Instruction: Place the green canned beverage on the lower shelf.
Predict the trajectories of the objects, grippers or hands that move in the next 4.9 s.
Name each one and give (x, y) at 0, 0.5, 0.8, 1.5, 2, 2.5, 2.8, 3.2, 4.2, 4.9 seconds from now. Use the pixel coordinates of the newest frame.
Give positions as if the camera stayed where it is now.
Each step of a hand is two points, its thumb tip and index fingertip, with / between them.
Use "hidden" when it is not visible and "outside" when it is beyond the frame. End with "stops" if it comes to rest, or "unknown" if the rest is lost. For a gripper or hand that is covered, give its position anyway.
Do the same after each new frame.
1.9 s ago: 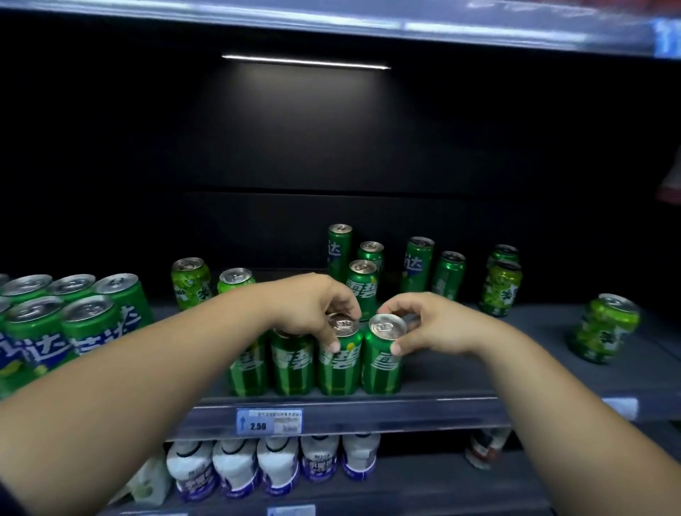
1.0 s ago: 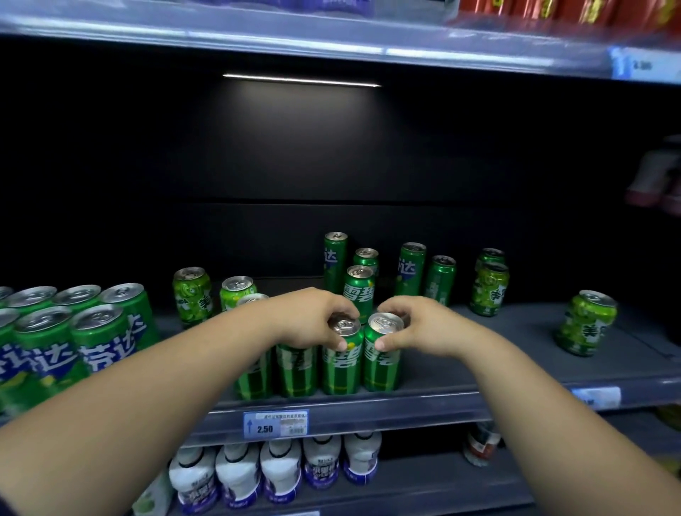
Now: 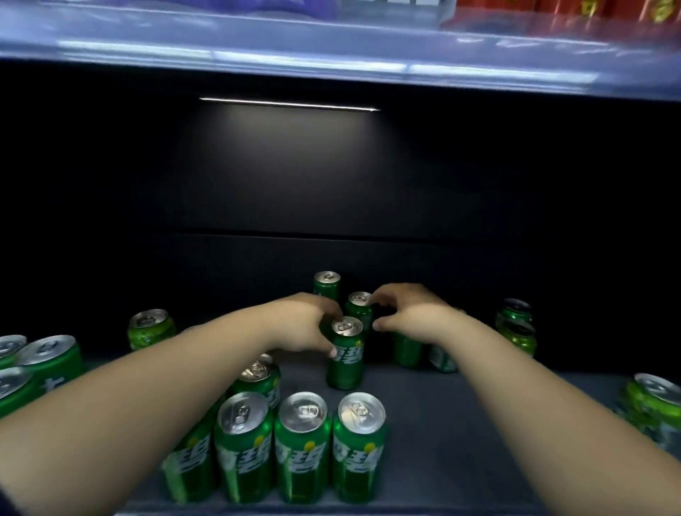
green Sprite can: (346, 353) (344, 354) (330, 363) (310, 380) (304, 383) stops
green Sprite can: (360, 310) (360, 310) (363, 335) (352, 376) (346, 385) hidden hidden hidden hidden (352, 382)
left hand: (335, 355)/(341, 320) (341, 349)/(351, 313) (329, 354)/(329, 327) (305, 392)/(312, 361) (302, 386)/(305, 372) (280, 434)/(293, 360) (267, 479)/(281, 356) (266, 468)/(280, 354) (274, 459)/(280, 356) (314, 338)/(314, 306)
right hand: (371, 327)/(368, 302) (356, 324)/(345, 300) (362, 332)/(355, 305) (349, 377)/(346, 359) (343, 391)/(342, 372) (283, 434)/(310, 353) (276, 453)/(309, 357) (274, 456)/(308, 358) (276, 454)/(308, 359) (373, 355)/(379, 314)

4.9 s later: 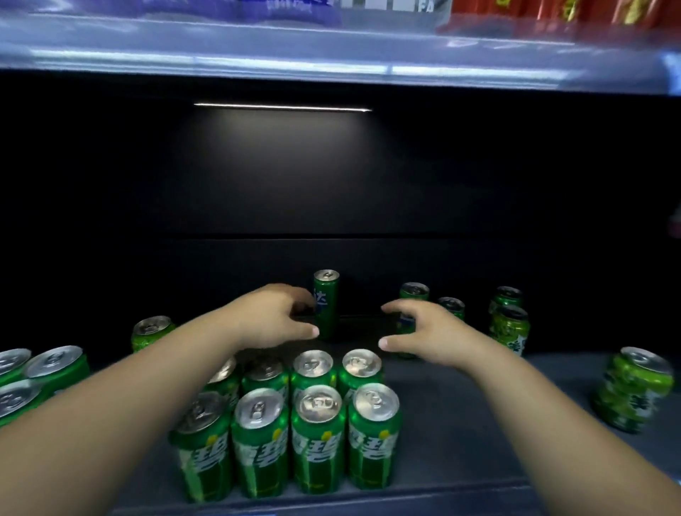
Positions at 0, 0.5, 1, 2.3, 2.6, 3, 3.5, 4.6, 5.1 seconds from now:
tall green Fanta can: (325, 304) (325, 304) (320, 306) (70, 407) (68, 410) (80, 376) (84, 371) (131, 377) (131, 377)
tall green Fanta can: (411, 311) (411, 311) (387, 310) (83, 451) (78, 455) (63, 455) (67, 453) (83, 450) (83, 450)
lime green Mirinda can: (153, 333) (153, 333) (153, 333) (153, 333) (153, 333) (153, 333) (153, 333) (147, 336) (195, 287)
lime green Mirinda can: (200, 347) (200, 347) (200, 347) (200, 347) (200, 347) (200, 347) (200, 347) (187, 357) (257, 291)
left hand: (318, 334)/(315, 304) (333, 303)/(348, 266) (302, 299)/(322, 278) (75, 400)/(122, 352) (74, 392)/(120, 358) (68, 371)/(100, 358) (72, 370)/(98, 358) (135, 348)/(170, 321) (184, 278)/(232, 238)
right hand: (376, 345)/(379, 307) (408, 307)/(401, 271) (382, 302)/(366, 271) (72, 430)/(65, 381) (68, 434)/(59, 417) (42, 438)/(49, 427) (46, 427)/(61, 404) (179, 357)/(188, 307) (251, 286)/(254, 219)

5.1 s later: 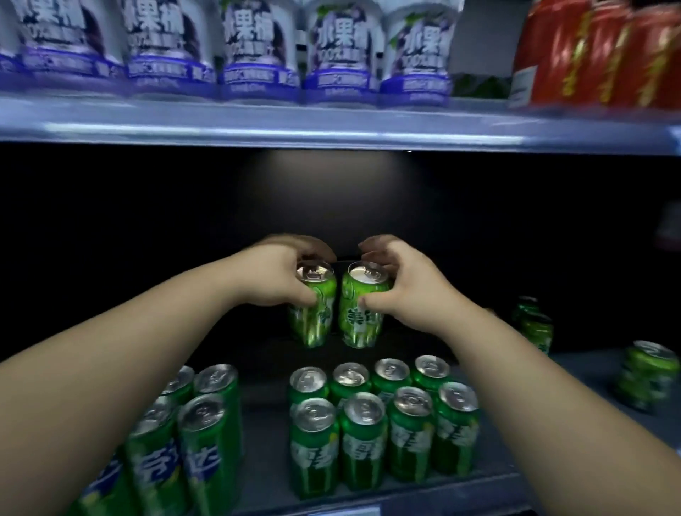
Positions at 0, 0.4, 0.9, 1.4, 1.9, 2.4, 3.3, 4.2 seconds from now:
lime green Mirinda can: (313, 304) (524, 365) (606, 409) (582, 388) (579, 391) (629, 401) (670, 397) (668, 397)
lime green Mirinda can: (363, 305) (601, 374) (675, 409) (620, 392) (618, 396) (680, 394) outside outside
left hand: (312, 298)/(333, 262) (518, 356)/(536, 316) (602, 405)/(612, 368) (586, 396)/(586, 345) (598, 419)/(572, 371) (652, 431)/(620, 381) outside/(657, 380) (596, 355)/(582, 319)
right hand: (358, 302)/(359, 247) (587, 369)/(575, 307) (672, 407)/(661, 363) (621, 389)/(613, 349) (629, 419)/(618, 375) outside outside (670, 354)/(632, 329)

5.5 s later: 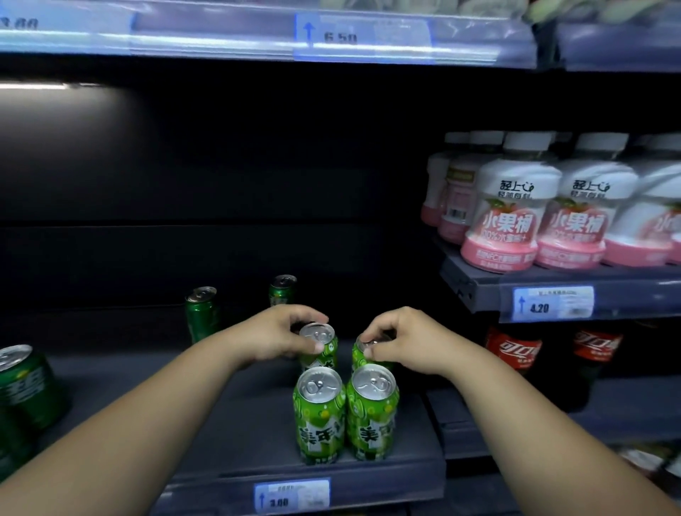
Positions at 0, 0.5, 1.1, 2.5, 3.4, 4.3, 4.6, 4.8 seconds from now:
lime green Mirinda can: (318, 347) (323, 353) (325, 355) (312, 371) stops
lime green Mirinda can: (369, 353) (362, 356) (364, 355) (340, 357) stops
green Sprite can: (203, 314) (203, 314) (203, 314) (201, 324) (184, 344) (103, 385) (76, 387) (80, 384)
green Sprite can: (282, 291) (282, 291) (282, 291) (281, 301) (236, 344) (134, 412) (67, 431) (62, 429)
left hand: (324, 350)/(329, 321) (326, 357)/(333, 333) (325, 346)/(333, 329) (189, 314)/(210, 281) (185, 322)/(188, 305) (79, 371)/(117, 343) (50, 373)/(92, 344) (52, 373)/(90, 345)
right hand: (362, 354)/(361, 345) (358, 357)/(357, 353) (358, 353)/(361, 352) (275, 317)/(274, 282) (226, 339)/(213, 308) (100, 425)/(96, 366) (26, 442)/(26, 378) (3, 444)/(36, 387)

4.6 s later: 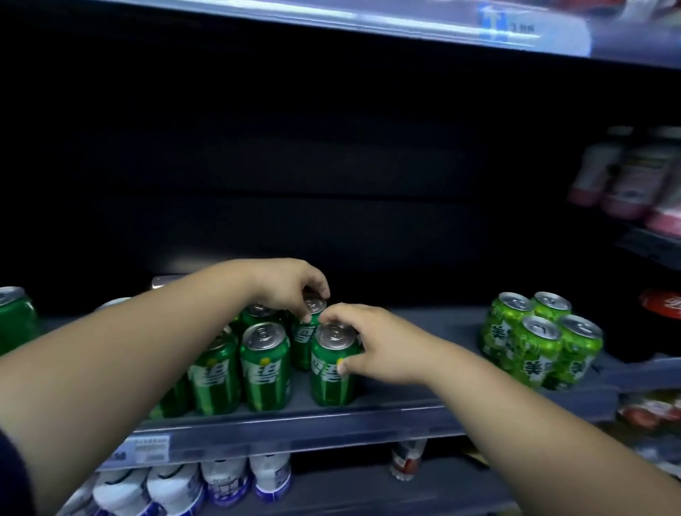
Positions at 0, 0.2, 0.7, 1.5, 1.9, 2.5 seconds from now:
green Sprite can: (309, 334) (307, 331) (306, 317) (306, 314) (306, 315) (312, 318)
green Sprite can: (334, 365) (331, 363) (311, 365) (306, 366) (305, 366) (312, 368)
left hand: (309, 318)/(328, 296) (309, 318)/(324, 297) (307, 321)/(325, 301) (310, 318)/(327, 298) (303, 319)/(326, 297) (323, 305)/(326, 307)
right hand: (336, 368)/(317, 318) (329, 368)/(328, 325) (317, 364)/(319, 328) (317, 365)/(322, 332) (315, 366)/(321, 333) (322, 373)/(323, 327)

